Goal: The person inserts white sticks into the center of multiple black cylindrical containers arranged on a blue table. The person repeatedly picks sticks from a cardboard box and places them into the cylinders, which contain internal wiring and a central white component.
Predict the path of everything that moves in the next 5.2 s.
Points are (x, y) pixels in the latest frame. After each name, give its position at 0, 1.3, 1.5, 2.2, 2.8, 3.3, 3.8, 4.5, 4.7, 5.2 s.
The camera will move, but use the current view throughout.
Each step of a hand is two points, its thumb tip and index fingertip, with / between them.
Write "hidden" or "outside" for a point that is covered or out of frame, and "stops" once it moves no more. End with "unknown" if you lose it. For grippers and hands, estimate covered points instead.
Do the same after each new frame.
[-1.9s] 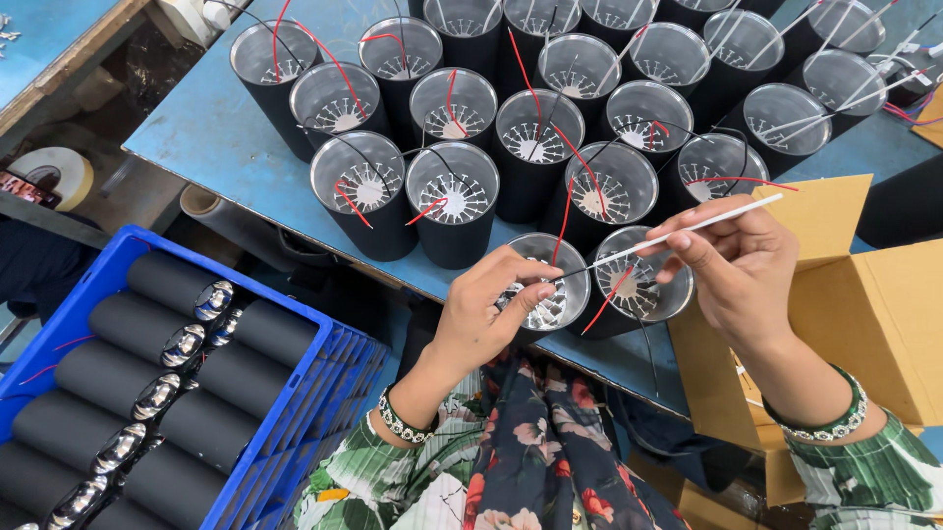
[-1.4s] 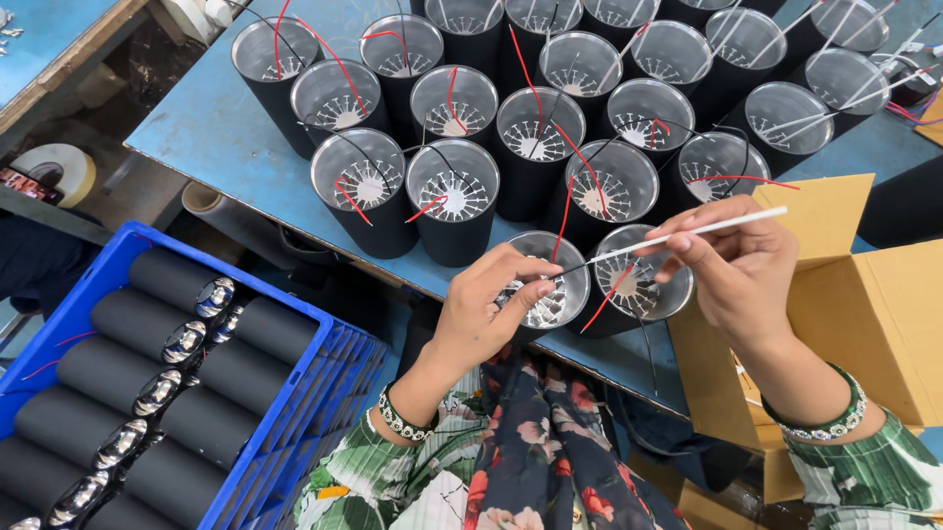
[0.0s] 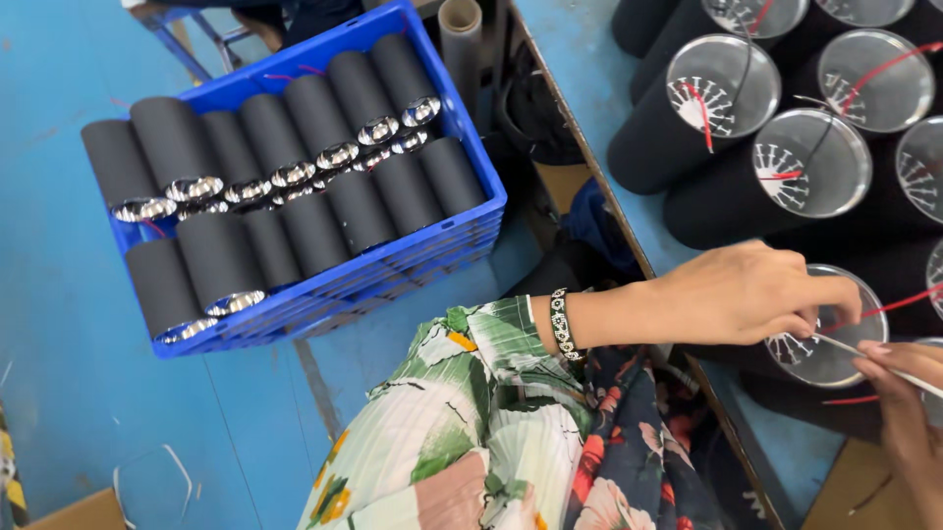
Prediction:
white sleeve stick: (888, 368) (805, 296) (812, 285) (821, 326) hidden hidden hidden hidden hidden hidden
left hand: (812, 336)/(846, 310) (842, 309)/(872, 293) (826, 340)/(871, 268) (745, 374)/(795, 272) (744, 374)/(800, 274) (748, 378)/(800, 273) (807, 338)/(830, 333) (831, 371)/(888, 373) (878, 337)/outside (918, 367)/outside
right hand: (884, 381)/(869, 372) (786, 311)/(800, 285) (777, 309)/(801, 296) (780, 329)/(783, 313) (789, 343)/(793, 314) (814, 338)/(828, 315) outside (922, 486)/(920, 470) outside outside

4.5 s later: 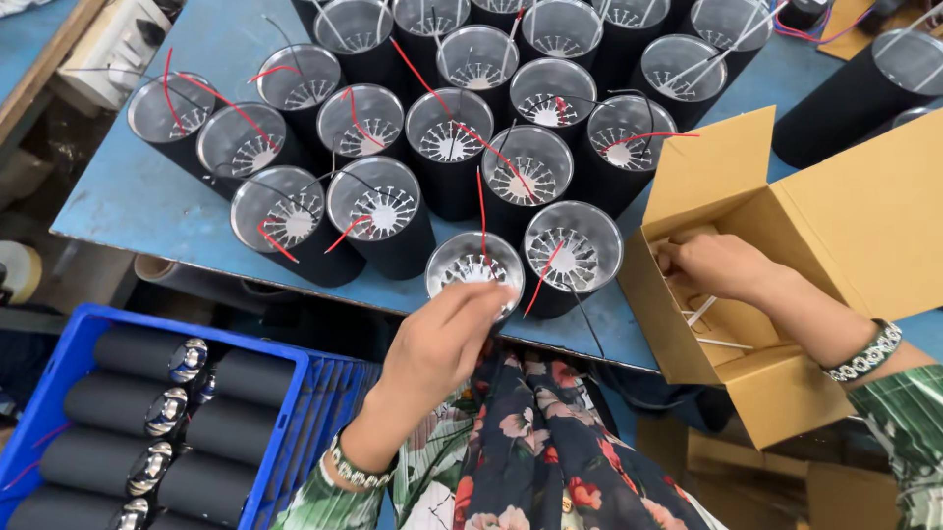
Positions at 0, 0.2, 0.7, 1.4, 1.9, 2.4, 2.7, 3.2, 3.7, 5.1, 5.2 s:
white sleeve stick: hidden hidden (698, 180) (642, 189) (626, 213) (588, 273) (505, 299) hidden hidden (484, 236) (484, 236)
left hand: (491, 315)/(508, 290) (487, 273)/(476, 220) (516, 273)/(522, 255) (521, 278)/(531, 257) (524, 277)/(531, 257) (499, 284)/(494, 248) (498, 282)/(493, 238) (506, 287)/(516, 261) (515, 286)/(494, 276) (562, 275)/(577, 258) (580, 269)/(583, 251)
right hand: (676, 279)/(668, 270) (693, 268)/(685, 260) (695, 184)/(682, 174) (642, 189)/(643, 177) (608, 233)/(606, 211) (551, 282)/(548, 266) (511, 304)/(521, 281) (499, 295)/(500, 269) (580, 282)/(574, 243) (749, 288)/(723, 267) (740, 258)/(733, 241)

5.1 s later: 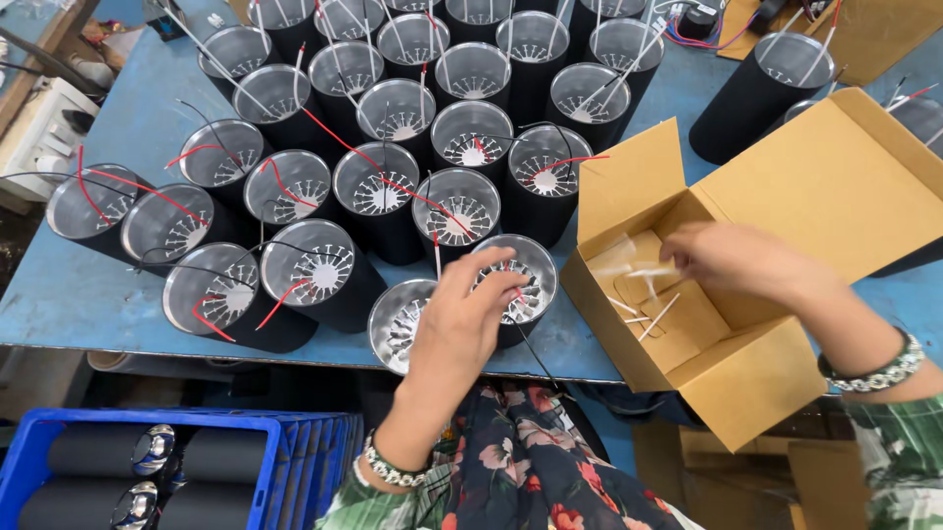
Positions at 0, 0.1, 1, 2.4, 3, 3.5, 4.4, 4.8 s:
white sleeve stick: hidden (659, 236) (627, 191) (585, 268) (553, 241) hidden hidden hidden
left hand: (509, 296)/(518, 277) (524, 287)/(523, 270) (528, 273)/(519, 265) (513, 277)/(506, 257) (499, 269)/(504, 230) (509, 272)/(501, 234) (539, 347)/(553, 332) (536, 322)/(532, 308)
right hand: (693, 277)/(667, 261) (676, 251)/(667, 237) (591, 215)/(590, 209) (539, 281)/(540, 269) (535, 262)/(536, 248) (520, 270)/(518, 252) (668, 266)/(658, 251) (644, 272)/(631, 260)

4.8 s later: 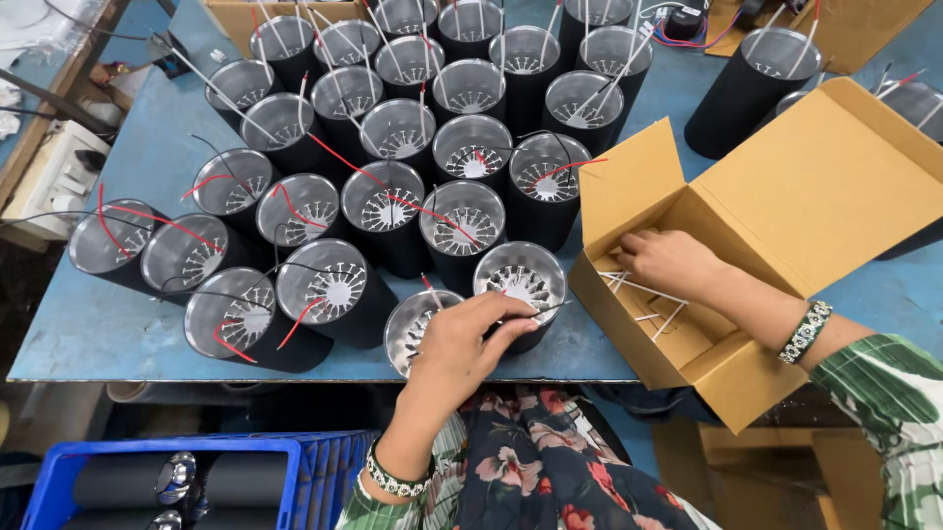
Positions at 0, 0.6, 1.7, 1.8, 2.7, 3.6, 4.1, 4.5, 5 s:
white sleeve stick: hidden (691, 226) (630, 252) (619, 262) (573, 320) hidden hidden hidden hidden
left hand: (529, 325)/(525, 312) (529, 325)/(527, 311) (523, 328)/(522, 313) (522, 329)/(522, 314) (524, 330)/(522, 320) (507, 314)/(517, 293) (503, 351)/(490, 341) (365, 264)/(372, 255) (453, 210)/(444, 185)
right hand: (638, 268)/(625, 257) (683, 241)/(681, 222) (622, 265)/(619, 257) (613, 274)/(607, 266) (550, 332)/(548, 314) (518, 321)/(515, 302) (592, 262)/(591, 249) (674, 318)/(666, 292) (666, 300)/(663, 297)

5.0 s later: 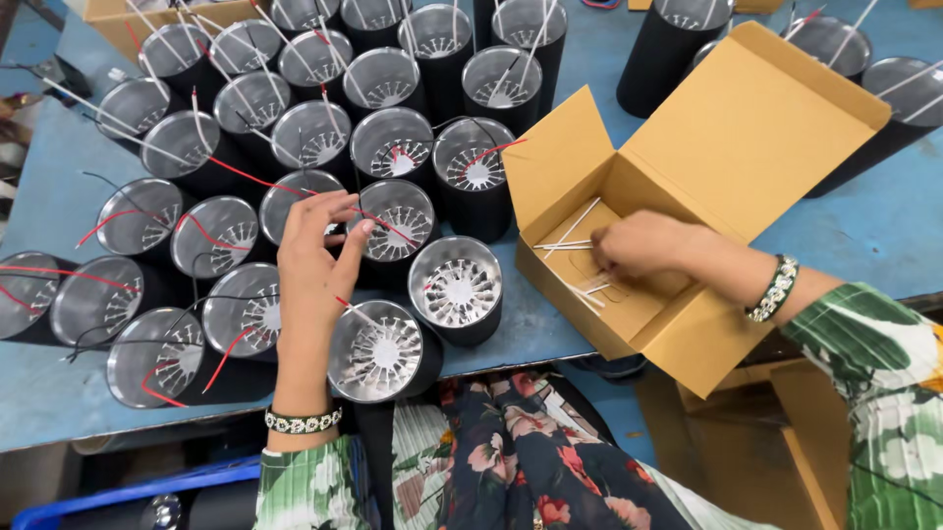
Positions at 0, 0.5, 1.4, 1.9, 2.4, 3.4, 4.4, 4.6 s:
bunch of white sleeve sticks: hidden hidden (541, 143) (475, 130) (497, 113) (503, 124) (474, 178) (460, 189)
white sleeve stick: hidden hidden hidden hidden hidden (492, 126) (461, 182) (451, 193)
left hand: (370, 221)/(356, 196) (377, 228)/(367, 205) (339, 232)/(311, 212) (385, 225)/(353, 191) (421, 230)/(424, 214) (428, 232)/(432, 210) (422, 231)/(419, 200) (417, 228)/(415, 203)
right hand: (615, 270)/(612, 267) (600, 264)/(599, 254) (544, 171)/(548, 161) (476, 138)/(473, 134) (498, 122)/(484, 119) (497, 137)/(486, 135) (461, 196)/(453, 187) (447, 205)/(439, 200)

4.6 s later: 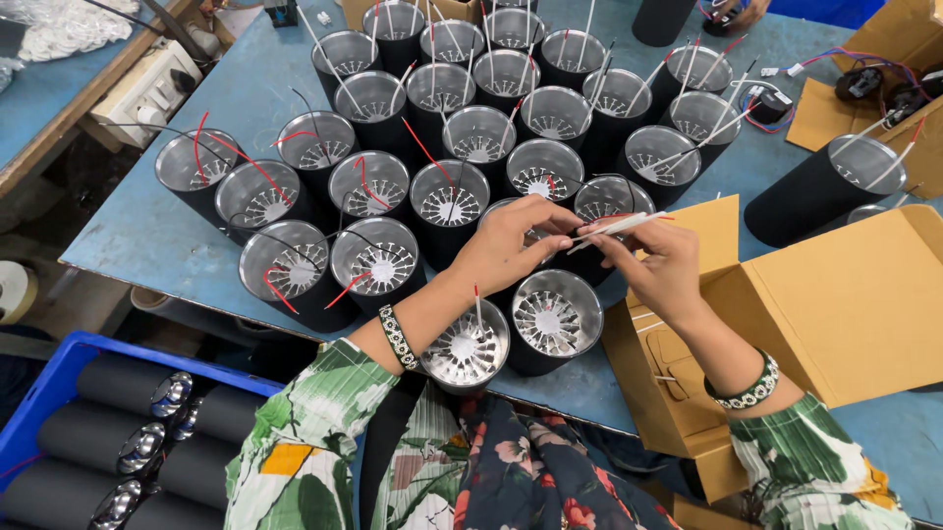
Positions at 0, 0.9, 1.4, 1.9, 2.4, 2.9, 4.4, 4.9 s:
bunch of white sleeve sticks: (616, 228) (654, 208) (651, 207) (668, 202) (670, 196) (675, 195) (668, 206) (660, 209)
white sleeve stick: (607, 228) (561, 233) (555, 237) (522, 221) (532, 209) (513, 188) stops
left hand: (566, 244)/(575, 222) (536, 250)/(534, 241) (536, 254)/(535, 244) (499, 216)/(501, 183) (524, 234)/(542, 223) (520, 220)/(531, 210) (551, 236)/(551, 228) (548, 234)/(548, 225)
right hand: (597, 237)/(592, 230) (635, 214)/(630, 204) (633, 215)/(628, 204) (647, 207)/(644, 197) (655, 201)/(651, 190) (659, 199)/(656, 186) (653, 210)/(647, 200) (644, 212)/(638, 203)

